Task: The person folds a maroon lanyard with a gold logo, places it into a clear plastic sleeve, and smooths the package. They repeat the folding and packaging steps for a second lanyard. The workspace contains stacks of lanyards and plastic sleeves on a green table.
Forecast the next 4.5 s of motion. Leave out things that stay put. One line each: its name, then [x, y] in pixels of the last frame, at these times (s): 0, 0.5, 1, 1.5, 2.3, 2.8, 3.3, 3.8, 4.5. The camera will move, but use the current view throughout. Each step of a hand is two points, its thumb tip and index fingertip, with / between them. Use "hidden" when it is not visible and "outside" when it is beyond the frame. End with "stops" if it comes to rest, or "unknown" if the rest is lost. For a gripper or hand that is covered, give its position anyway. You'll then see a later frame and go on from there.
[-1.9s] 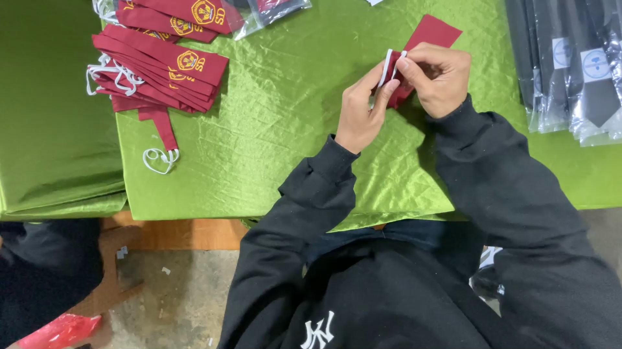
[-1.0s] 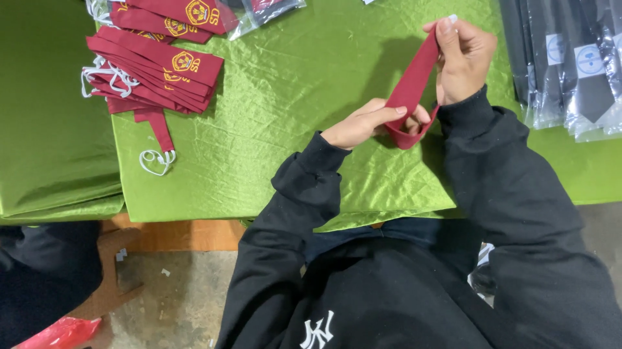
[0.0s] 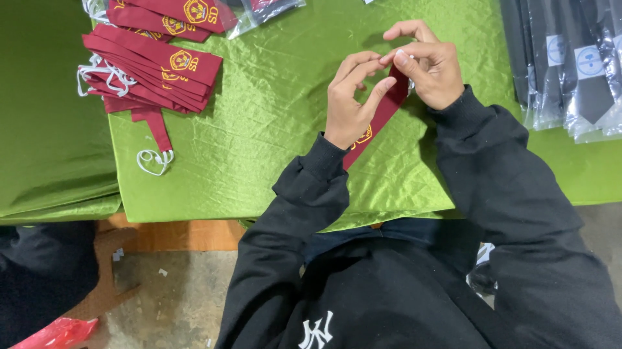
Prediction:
maroon lanyard with gold logo: [383, 109] [376, 113] [383, 115] [387, 106] [379, 76] [377, 87] stops
left hand: [391, 80]/[387, 65] [384, 75]/[384, 67] [399, 86]/[394, 86] [398, 91]/[379, 103] [383, 88]/[377, 76] [383, 94]/[364, 65] [371, 91]/[354, 72] [384, 83]/[371, 53] [374, 87]/[364, 67]
right hand: [392, 54]/[383, 60] [392, 63]/[382, 41] [389, 55]/[388, 61] [399, 45]/[393, 54] outside/[368, 6] [362, 17]/[369, 11] [359, 15]/[385, 21] stops

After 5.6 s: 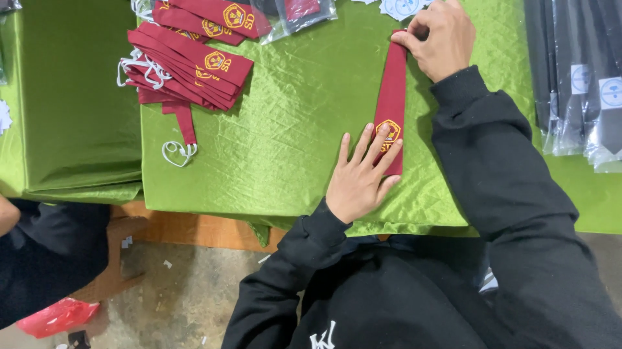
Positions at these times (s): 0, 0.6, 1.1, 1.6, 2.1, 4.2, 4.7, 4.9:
left hand: [401, 178]/[401, 141] [385, 140]/[389, 125] [403, 111]/[405, 74] [399, 189]/[407, 158] [422, 162]/[425, 118] [366, 32]/[370, 28] [383, 40]/[387, 27] [373, 40]/[379, 27]
right hand: [390, 33]/[415, 40] [391, 34]/[400, 33] [394, 36]/[396, 34] [394, 37]/[396, 34] [392, 36]/[396, 33] [520, 3]/outside unknown

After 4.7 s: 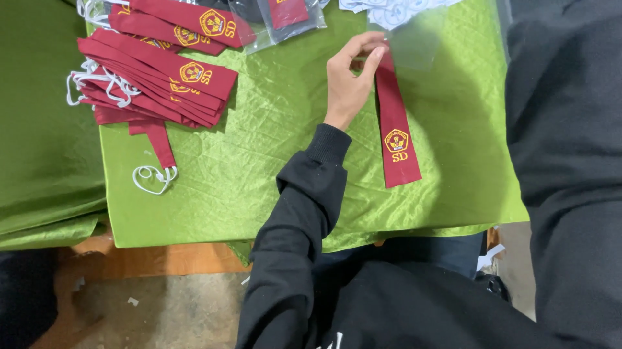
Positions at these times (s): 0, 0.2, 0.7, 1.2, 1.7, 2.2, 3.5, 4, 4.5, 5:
clear plastic sleeve: hidden [395, 29] [383, 35] [387, 21] [373, 9] [371, 8] [390, 32] [392, 37] [396, 58] [389, 55]
left hand: [382, 50]/[385, 37] [368, 50]/[372, 37] [368, 45]/[356, 29] [373, 42]/[363, 25] [353, 34]/[346, 24] [355, 35]/[350, 27] [371, 72]/[362, 46] [384, 97]/[366, 59] [405, 137]/[370, 90] [407, 174]/[393, 139]

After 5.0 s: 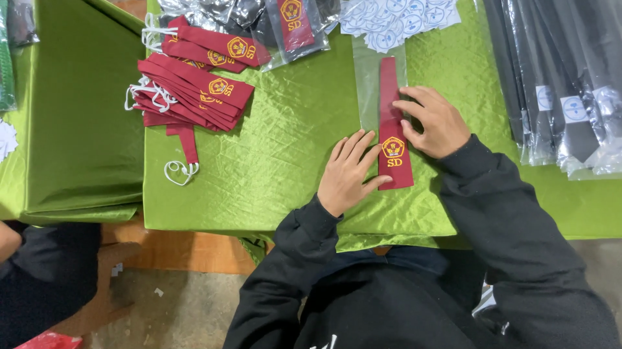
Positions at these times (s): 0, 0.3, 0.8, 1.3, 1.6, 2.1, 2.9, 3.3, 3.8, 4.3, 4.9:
maroon lanyard with gold logo: [391, 123] [393, 121] [389, 122] [388, 121] [383, 122] [378, 120] [381, 99] [379, 100] [377, 98] [386, 118] [377, 121]
clear plastic sleeve: [380, 73] [378, 70] [378, 67] [376, 77] [376, 100] [374, 105] [378, 101] [377, 102] [374, 104] [386, 121] [371, 122]
left hand: [393, 180]/[380, 146] [391, 176]/[378, 154] [400, 188]/[392, 162] [397, 184]/[386, 155] [398, 185]/[386, 152] [392, 180]/[389, 163] [388, 180]/[393, 179] [389, 184]/[395, 181] [383, 179]/[388, 174] [358, 172]/[350, 156] [367, 140]/[375, 115]
right hand: [403, 121]/[395, 104] [411, 115]/[406, 110] [410, 119]/[399, 107] [414, 129]/[407, 126] [418, 168]/[412, 162] [399, 187]/[398, 169] [394, 161]/[404, 164] [393, 160]/[408, 165] [393, 170]/[403, 165] [351, 237]/[353, 221] [369, 129]/[359, 104]

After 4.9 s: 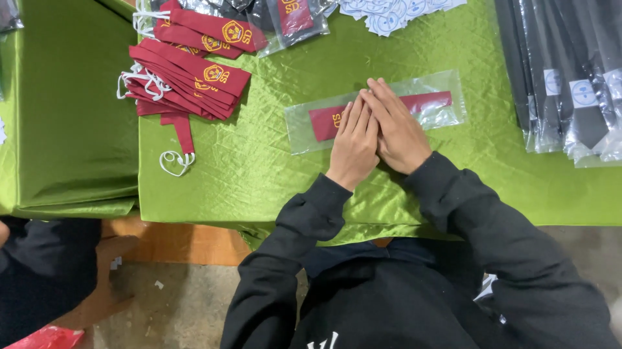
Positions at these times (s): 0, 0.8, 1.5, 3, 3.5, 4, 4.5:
maroon lanyard with gold logo: [381, 111] [377, 114] [375, 106] [378, 104] [376, 103] [375, 104] [368, 102]
clear plastic sleeve: [375, 111] [373, 114] [369, 107] [373, 104] [373, 104] [372, 104] [366, 102]
left hand: [370, 130]/[379, 104] [362, 138]/[335, 98] [402, 129]/[417, 99] [446, 132]/[442, 91] [359, 129]/[334, 93] [327, 128]/[297, 100] [332, 127]/[290, 98]
right hand: [373, 119]/[362, 93] [425, 104]/[437, 70] [433, 94]/[433, 69] [449, 90]/[445, 45] [429, 100]/[424, 58] [420, 100]/[418, 66] [403, 111]/[401, 78]

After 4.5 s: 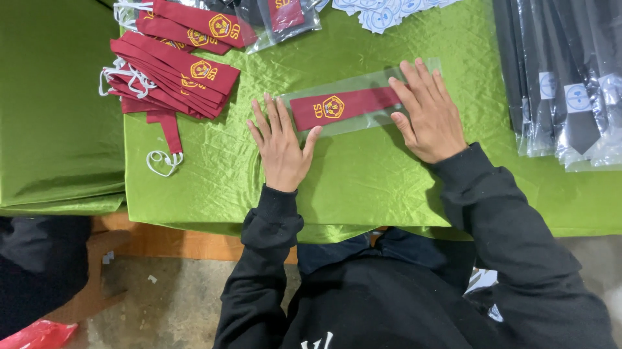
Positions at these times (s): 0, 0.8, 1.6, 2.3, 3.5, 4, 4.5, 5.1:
maroon lanyard with gold logo: [358, 103] [359, 99] [359, 106] [310, 47] outside stops
clear plastic sleeve: [355, 103] [356, 100] [352, 108] [314, 52] [267, 4] stops
maroon lanyard with gold logo: [180, 59] [180, 59] [180, 59] [180, 59] [180, 59] [178, 62] [245, 65] [362, 68]
left hand: [321, 127]/[277, 97] [376, 129]/[358, 90] [352, 109]/[334, 79] [302, 28]/[283, 10] [316, 58]/[282, 25] [233, 83]/[215, 75] [286, 71]/[287, 73] [391, 90]/[388, 75]
right hand: [393, 113]/[391, 78] [367, 110]/[369, 75] [434, 73]/[434, 53] [453, 55]/[440, 56] [437, 61]/[428, 64] [435, 63]/[426, 65] [428, 74]/[415, 73] [418, 74]/[413, 70]

